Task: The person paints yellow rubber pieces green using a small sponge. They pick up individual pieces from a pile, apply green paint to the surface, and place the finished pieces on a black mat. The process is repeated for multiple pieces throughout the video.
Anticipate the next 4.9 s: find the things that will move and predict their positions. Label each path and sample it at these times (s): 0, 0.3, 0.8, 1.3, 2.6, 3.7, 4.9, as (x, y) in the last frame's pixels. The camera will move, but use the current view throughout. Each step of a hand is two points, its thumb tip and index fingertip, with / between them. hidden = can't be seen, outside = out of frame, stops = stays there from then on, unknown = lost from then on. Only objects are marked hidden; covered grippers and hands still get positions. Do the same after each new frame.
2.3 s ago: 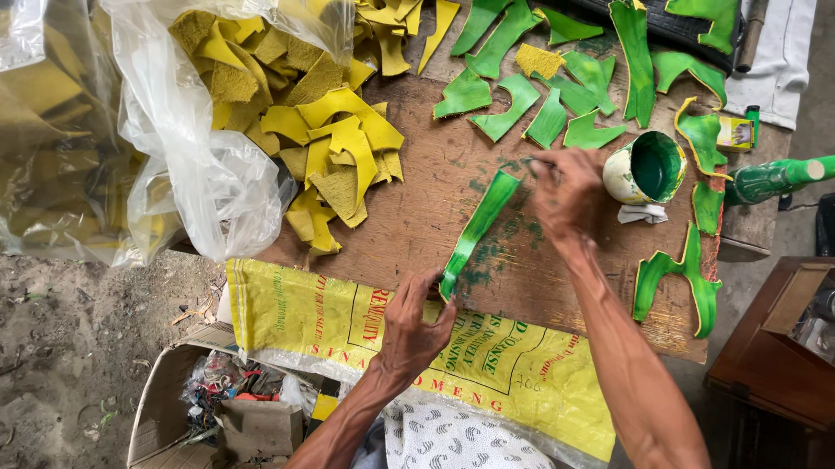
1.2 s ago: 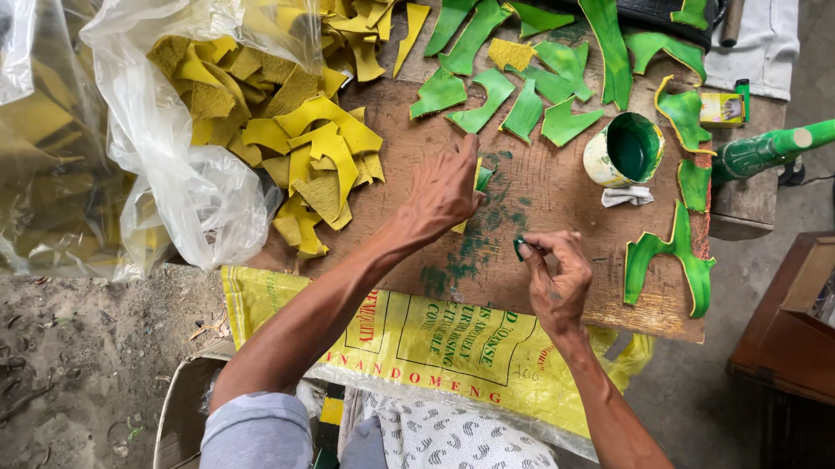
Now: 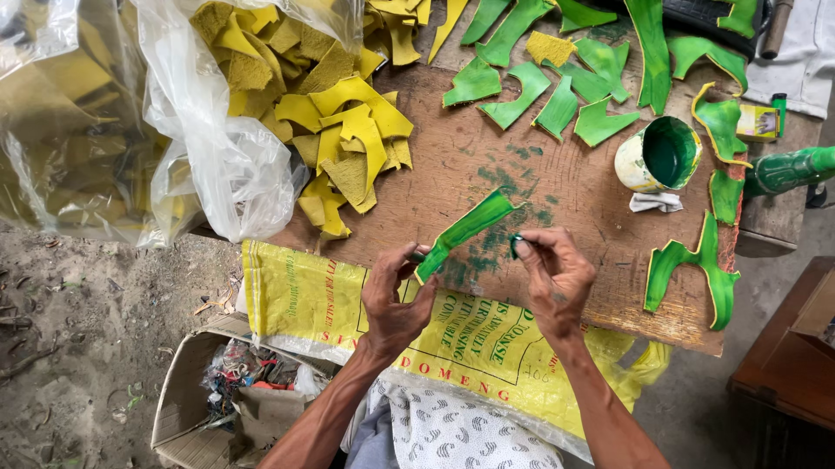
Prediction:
long green rubber strip: (465, 229) (459, 229) (466, 213) (491, 229) (481, 230) (494, 244) (499, 259)
small paint-soaked sponge: (517, 245) (529, 259) (557, 253) (585, 265) (592, 252) stops
left hand: (435, 274)/(415, 240) (424, 260)/(398, 221) (429, 234)/(401, 194) (448, 246)/(426, 200) (452, 209)/(417, 155) (486, 253)/(487, 230) (482, 258)/(486, 252)
right hand: (520, 244)/(522, 238) (532, 259)/(537, 250) (562, 252)/(561, 244) (588, 268)/(592, 246) (513, 258)/(501, 233) (510, 255)/(513, 229) (504, 244)/(508, 239)

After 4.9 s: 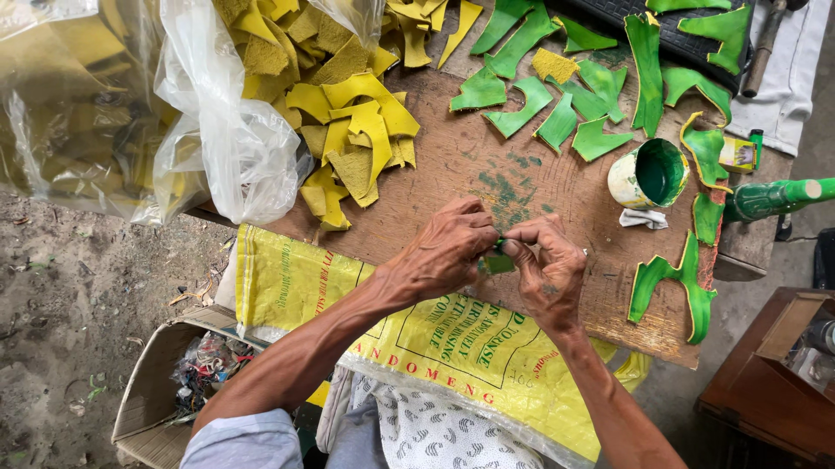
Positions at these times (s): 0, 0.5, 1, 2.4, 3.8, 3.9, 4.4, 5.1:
long green rubber strip: (497, 258) (502, 251) (508, 229) (489, 215) (494, 224) (492, 227) (489, 220) (494, 217)
small paint-soaked sponge: (586, 253) hidden hidden (577, 254) hidden hidden (494, 188) (546, 246)
left hand: (481, 257)/(485, 250) (482, 256)/(496, 242) (493, 220)/(487, 224) (482, 281)/(464, 266) (495, 174)/(483, 170) (491, 175)/(484, 176) (489, 162)/(483, 168) (489, 278)/(466, 227)
right hand: (503, 244)/(507, 239) (511, 246)/(516, 228) (499, 250)/(518, 215) (573, 259)/(581, 250) (500, 255)/(481, 265) (489, 297)/(464, 308) (506, 186)/(501, 189) (547, 251)/(547, 241)

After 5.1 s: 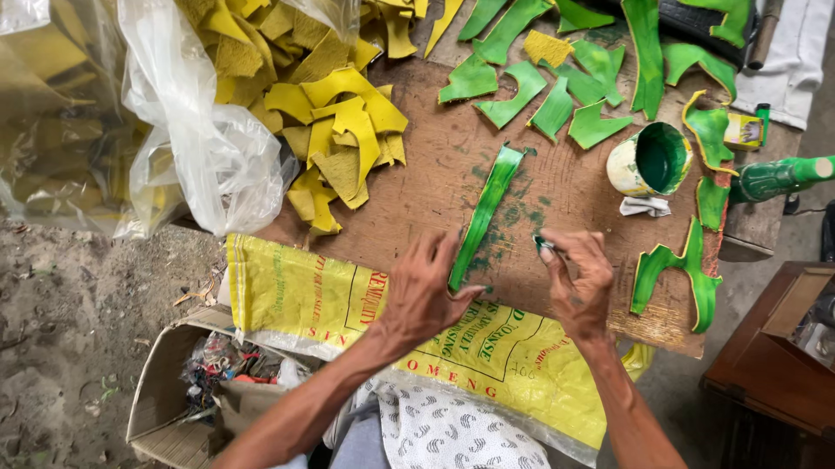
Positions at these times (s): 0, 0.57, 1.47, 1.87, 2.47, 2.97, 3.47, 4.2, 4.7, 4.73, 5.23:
long green rubber strip: (484, 216) (472, 229) (472, 239) (483, 231) (485, 219) (481, 218) (483, 227) (525, 194) (593, 41) (597, 33) outside
small paint-soaked sponge: (541, 242) hidden hidden (543, 195) (433, 267) hidden hidden (558, 229) (553, 262) (553, 264) (548, 256)
left hand: (481, 280)/(455, 228) (438, 291)/(432, 258) (439, 294)/(429, 261) (443, 288)/(439, 262) (427, 283)/(419, 245) (432, 284)/(420, 240) (429, 281)/(427, 265) (456, 228)/(454, 205) unknown
right hand: (542, 248)/(542, 237) (479, 241)/(463, 240) (499, 215)/(494, 215) (549, 184)/(549, 191) (449, 269)/(443, 260) (481, 228)/(480, 226) (517, 197)/(511, 197) (569, 232)/(566, 228) (555, 272)/(560, 261) (555, 272)/(560, 261) (550, 264)/(555, 254)

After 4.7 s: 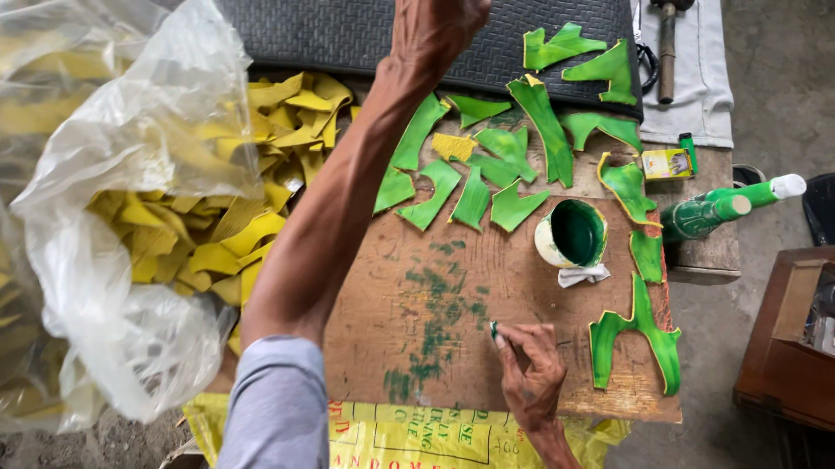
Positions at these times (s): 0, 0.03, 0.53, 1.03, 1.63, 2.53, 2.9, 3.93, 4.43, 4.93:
long green rubber strip: (428, 155) (432, 145) (476, 24) (477, 14) (477, 14) hidden hidden hidden hidden hidden
small paint-soaked sponge: (494, 330) (494, 331) (491, 321) (505, 325) (507, 309) (493, 312) (413, 353) (410, 359) (441, 313) (431, 319)
small tapered triangular rubber piece: (355, 113) (355, 113) (355, 113) (355, 113) (366, 100) (425, 319) (421, 320) (417, 319) (412, 324) (412, 330)
right hand: (499, 338)/(500, 327) (499, 338)/(500, 327) (495, 330)/(496, 318) (509, 331)/(511, 318) (513, 317)/(513, 306) (495, 321)/(497, 307) (420, 357)/(416, 350) (419, 334)/(423, 336) (438, 315)/(440, 315) (435, 299)/(437, 303)

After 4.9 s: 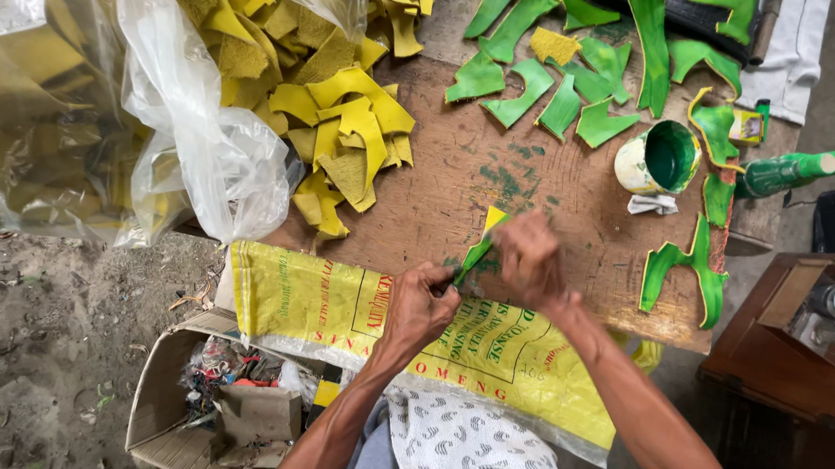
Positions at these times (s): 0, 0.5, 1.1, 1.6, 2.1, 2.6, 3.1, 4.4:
small paint-soaked sponge: (500, 234) (486, 239) (466, 272) (464, 258) (460, 267) (458, 264) (511, 240) (459, 273)
small tapered triangular rubber piece: (484, 238) (483, 246) (498, 227) (492, 219) (489, 218) (488, 213) (486, 224) (489, 223)
left hand: (450, 288)/(456, 270) (453, 292)/(458, 272) (450, 276)/(441, 278) stops
right hand: (507, 216)/(503, 223) (509, 221)/(497, 228) (482, 257)/(482, 257) (481, 251)/(477, 254) (484, 240)/(478, 245) (483, 237)/(473, 242) (530, 243)/(520, 231) (467, 263)/(467, 264)

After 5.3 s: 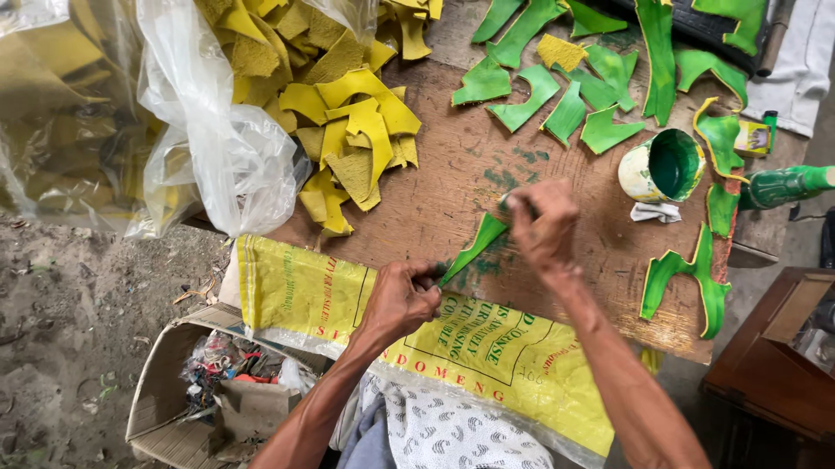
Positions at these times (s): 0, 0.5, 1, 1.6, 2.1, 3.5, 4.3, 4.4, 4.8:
small paint-soaked sponge: (506, 205) (549, 233) (559, 268) (550, 267) (548, 268) (543, 207) stops
small tapered triangular rubber piece: (480, 241) (498, 241) (525, 99) outside outside hidden hidden hidden hidden
left hand: (435, 291)/(446, 274) (454, 237)/(464, 221) outside outside outside (536, 217)/(531, 185) stops
right hand: (509, 200)/(510, 208) (556, 231)/(557, 228) (562, 272)/(568, 264) (553, 272)/(560, 264) (553, 274)/(556, 266) (556, 219)/(566, 206) (553, 222)/(555, 207) stops

